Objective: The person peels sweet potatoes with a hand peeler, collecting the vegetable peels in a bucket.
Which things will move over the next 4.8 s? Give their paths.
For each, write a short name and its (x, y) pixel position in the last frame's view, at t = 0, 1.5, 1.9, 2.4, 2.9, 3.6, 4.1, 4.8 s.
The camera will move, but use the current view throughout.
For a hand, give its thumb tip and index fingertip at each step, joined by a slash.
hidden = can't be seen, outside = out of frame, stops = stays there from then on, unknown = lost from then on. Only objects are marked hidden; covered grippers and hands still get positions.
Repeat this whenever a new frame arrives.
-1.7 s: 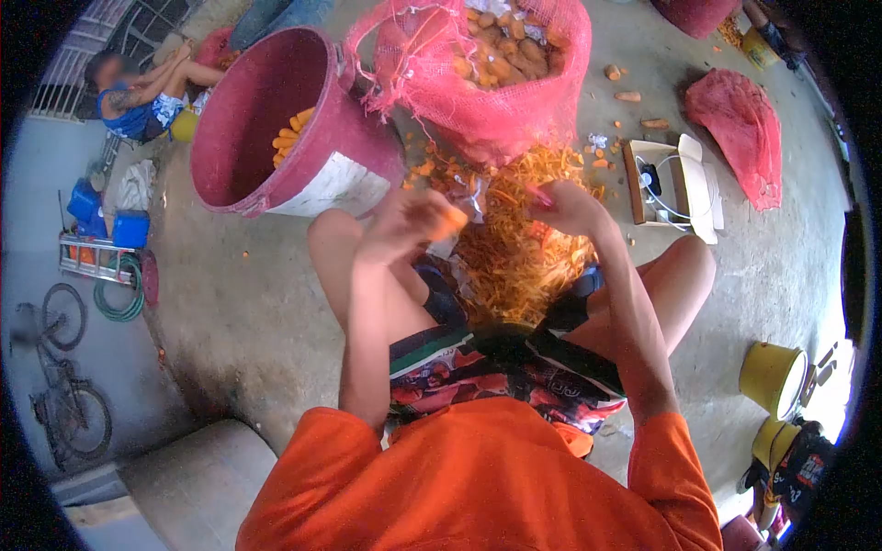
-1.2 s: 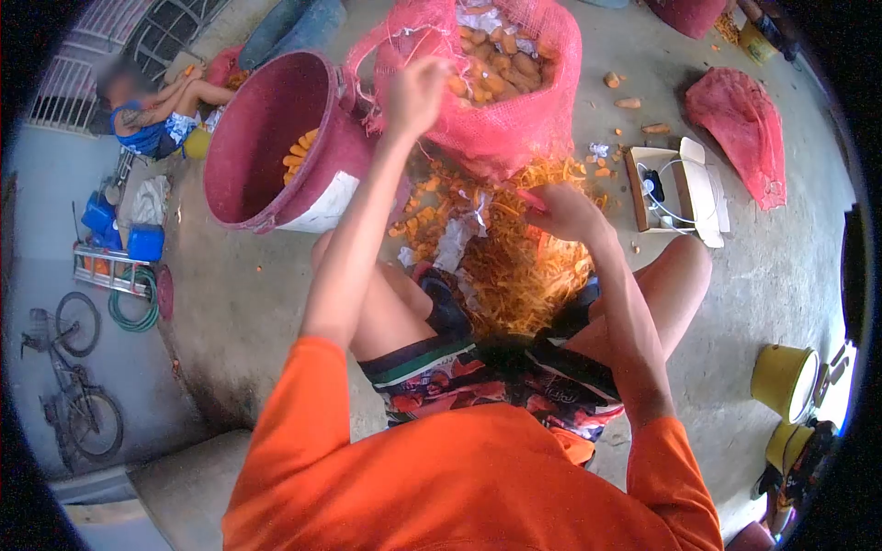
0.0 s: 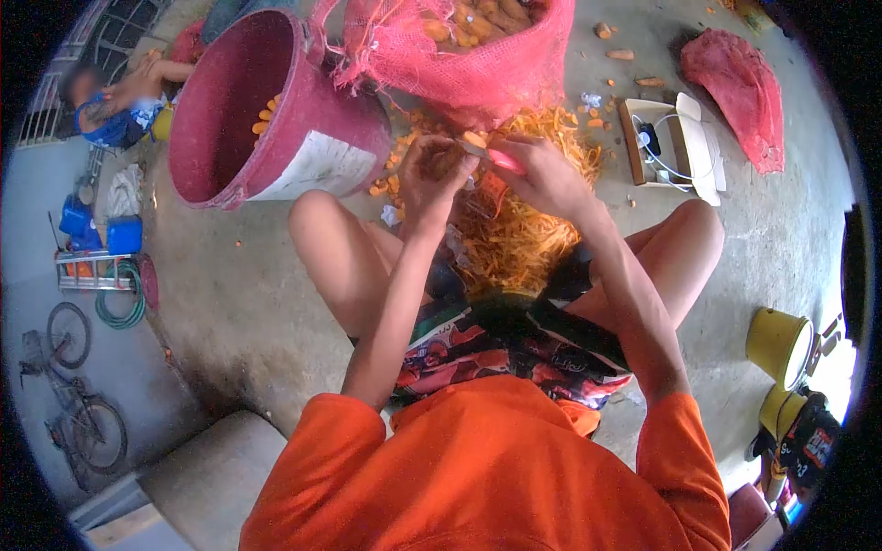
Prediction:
red hand peeler: (502, 163) (510, 160) (518, 150) (509, 166) (552, 121) (540, 136) (531, 133) (553, 119)
stubby orange sweet potato: (466, 145) (465, 191) (469, 192) (464, 192) stops
left hand: (475, 159)/(454, 144) (453, 162)/(471, 162) (458, 162)/(473, 165) (457, 158)/(475, 160) (454, 166)/(474, 170) (444, 161)/(465, 164) (456, 165)/(475, 167) (460, 167)/(475, 170)
right hand: (503, 173)/(492, 150) (502, 180)/(492, 154) (509, 162)/(496, 142) (500, 184)/(491, 163) (525, 146)/(521, 125) (509, 160)/(503, 136) (511, 153)/(504, 130) (522, 138)/(521, 116)

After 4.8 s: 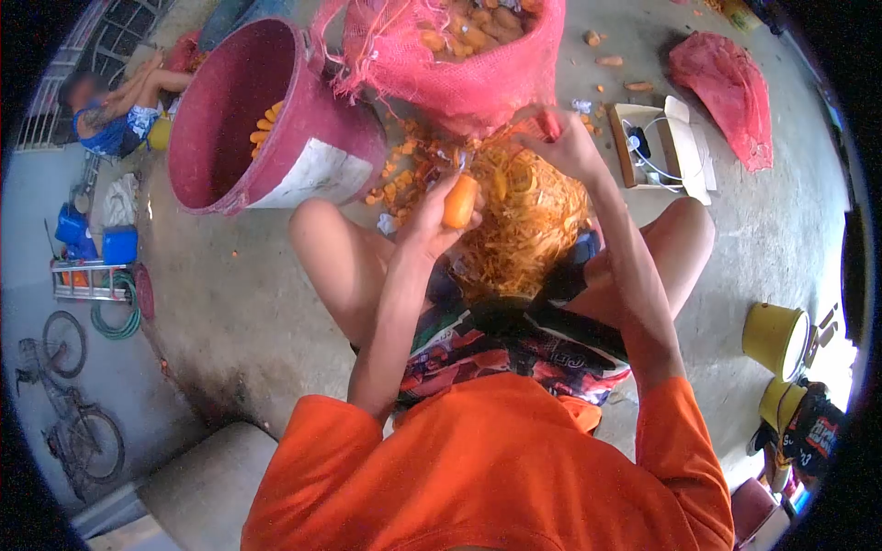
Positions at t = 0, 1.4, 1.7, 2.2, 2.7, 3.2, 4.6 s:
red hand peeler: (546, 124) (508, 160) (501, 178) (540, 126) (487, 182) (470, 191) (550, 142)
stubby orange sweet potato: (459, 201) (462, 204) (460, 204) (461, 204) (446, 184) (445, 179) (232, 128)
left hand: (457, 172)/(472, 175) (456, 175)/(471, 177) (454, 166)/(470, 166) (453, 170)/(472, 174) (430, 163)/(452, 166) (420, 161)/(434, 165) (256, 133)/(252, 128)
right hand: (517, 143)/(516, 122) (496, 181)/(486, 160) (493, 185)/(482, 167) (517, 146)/(513, 129) (484, 190)/(483, 176) (472, 201)/(463, 181) (538, 158)/(549, 148)

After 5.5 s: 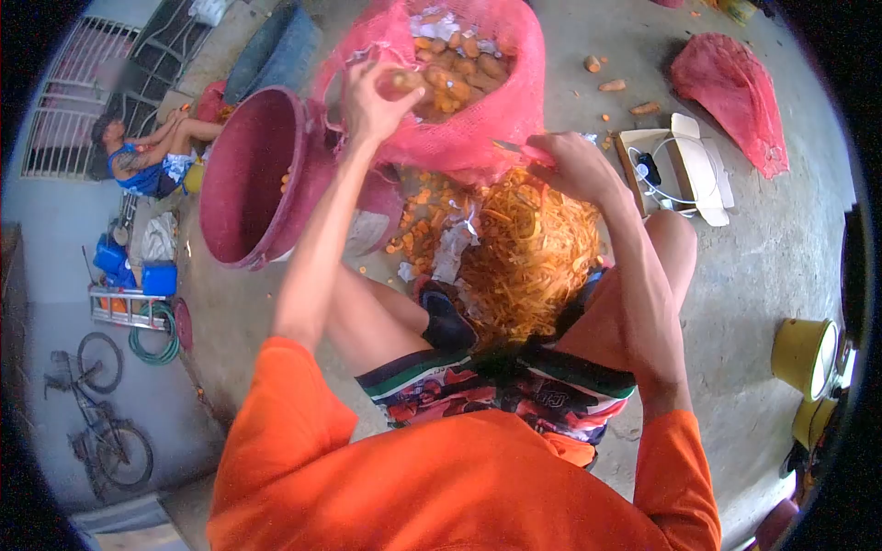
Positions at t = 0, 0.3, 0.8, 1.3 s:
red hand peeler: (535, 154) (525, 185) (449, 234) (446, 213)
long tapered sweet potato: (400, 84) (422, 191) (397, 238) (396, 225)
left hand: (414, 92)/(397, 71) (397, 210)/(430, 189) (397, 243)/(419, 235) (403, 228)/(401, 227)
right hand: (537, 168)/(533, 148) (526, 202)/(522, 184) (441, 253)/(437, 230) (440, 217)/(437, 204)

